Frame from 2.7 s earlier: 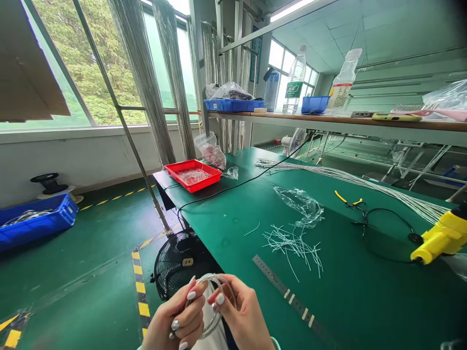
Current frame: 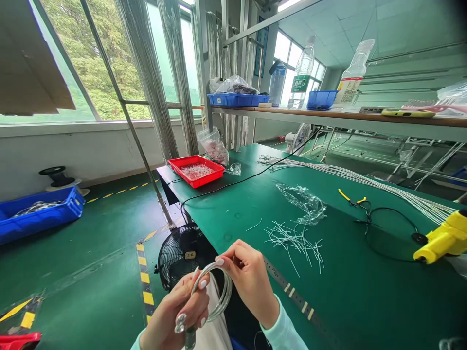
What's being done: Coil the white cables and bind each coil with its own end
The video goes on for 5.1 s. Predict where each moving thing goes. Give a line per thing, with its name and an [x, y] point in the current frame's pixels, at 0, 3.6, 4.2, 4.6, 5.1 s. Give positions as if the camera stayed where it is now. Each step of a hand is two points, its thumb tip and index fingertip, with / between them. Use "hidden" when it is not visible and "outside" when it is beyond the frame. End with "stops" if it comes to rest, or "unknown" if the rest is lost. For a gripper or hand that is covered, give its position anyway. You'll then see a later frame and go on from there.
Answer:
white USB cable: [213, 293] [202, 273] [222, 298] stops
left hand: [199, 270]/[203, 290] [203, 269]/[205, 283] [220, 277]/[221, 291] [214, 279]/[217, 297] [211, 272]/[212, 296]
right hand: [218, 253]/[217, 267] [227, 317]/[223, 318] [231, 262]/[225, 273] [229, 260]/[225, 266] [231, 258]/[228, 265]

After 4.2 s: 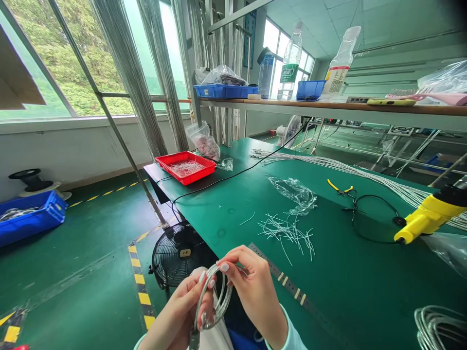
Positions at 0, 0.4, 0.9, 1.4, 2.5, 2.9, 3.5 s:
white USB cable: [214, 296] [217, 296] [215, 294] [158, 253] [216, 291] stops
left hand: [210, 275]/[213, 288] [204, 277]/[209, 295] [202, 271]/[203, 295] [140, 252]/[130, 262] [205, 275]/[207, 301] [208, 272]/[212, 295] [206, 276]/[205, 300]
right hand: [221, 259]/[216, 270] [220, 257]/[216, 263] [222, 254]/[220, 262] [237, 283]/[234, 291] [225, 270]/[220, 283] [226, 261]/[222, 271] [223, 255]/[223, 266]

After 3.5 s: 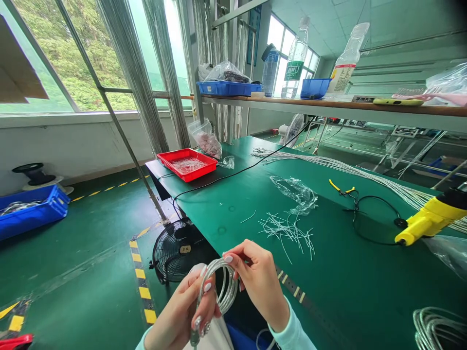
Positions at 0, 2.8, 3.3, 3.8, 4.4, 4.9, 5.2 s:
white USB cable: [220, 287] [216, 267] [199, 254] [219, 268] [233, 281] [243, 291] [241, 295]
left hand: [207, 272]/[206, 295] [197, 258]/[200, 281] [195, 247]/[195, 254] [224, 263]/[221, 285] [231, 274]/[235, 297] [239, 278]/[238, 303] [232, 273]/[233, 294]
right hand: [224, 251]/[224, 263] [301, 277]/[290, 260] unknown

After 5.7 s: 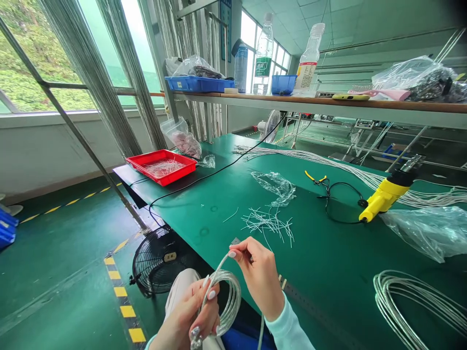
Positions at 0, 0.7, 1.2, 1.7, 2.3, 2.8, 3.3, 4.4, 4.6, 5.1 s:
white USB cable: [225, 300] [218, 292] [182, 263] [152, 254] [159, 262] [167, 264] [162, 263] [193, 273] [214, 285] [217, 285]
left hand: [208, 277]/[213, 301] [203, 274]/[208, 295] [168, 257]/[167, 262] [132, 256]/[138, 259] [173, 258]/[175, 275] [186, 263]/[185, 280] [168, 258]/[171, 276] [197, 265]/[196, 284] [213, 276]/[214, 298] [216, 277]/[225, 286]
right hand: [230, 247]/[231, 255] [228, 275]/[223, 258] [227, 301]/[232, 284] unknown

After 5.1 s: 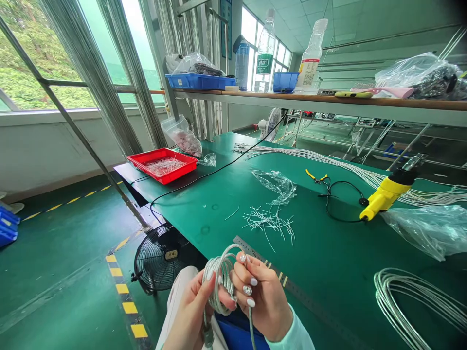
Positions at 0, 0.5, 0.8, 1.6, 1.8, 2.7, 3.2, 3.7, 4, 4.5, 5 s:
white USB cable: [220, 282] [217, 275] [217, 277] [196, 262] [180, 255] [190, 269] [214, 284] [210, 279] [204, 276] [200, 272] [195, 268]
left hand: [219, 274]/[227, 283] [217, 273]/[221, 293] [211, 273]/[219, 290] [180, 252]/[176, 261] [165, 249]/[164, 254] [197, 258]/[199, 278] [217, 276]/[224, 293] [215, 275]/[217, 297] [209, 270]/[211, 294] [206, 266]/[212, 286] [198, 261]/[204, 279]
right hand: [243, 256]/[247, 271] [239, 255]/[239, 270] [243, 254]/[240, 261] [224, 293]/[231, 276] [234, 290]/[242, 291] [229, 311]/[237, 326] [232, 261]/[232, 288] [220, 285]/[217, 294] [225, 284]/[222, 295] [227, 285]/[226, 294] [229, 286]/[226, 292]

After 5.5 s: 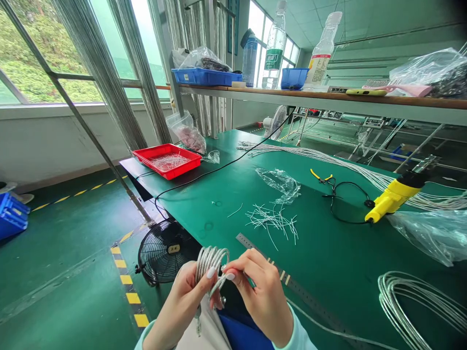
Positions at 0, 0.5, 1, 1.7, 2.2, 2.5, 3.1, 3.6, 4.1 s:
white USB cable: [212, 268] [218, 275] [218, 272] [186, 251] [213, 268] [222, 279] [204, 258] [183, 254] [219, 275]
left hand: [217, 268]/[216, 292] [219, 275]/[224, 293] [210, 267]/[212, 279] [194, 248]/[195, 261] [219, 268]/[220, 285] [222, 273]/[222, 292] [189, 245]/[193, 254] [197, 253]/[194, 270] [229, 283]/[228, 295]
right hand: [230, 270]/[225, 275] [233, 262]/[230, 267] [229, 262]/[229, 253] [241, 292]/[240, 297] [236, 279]/[233, 296] [235, 263]/[236, 268] [240, 262]/[245, 263] [248, 284]/[246, 295] [233, 290]/[235, 288]

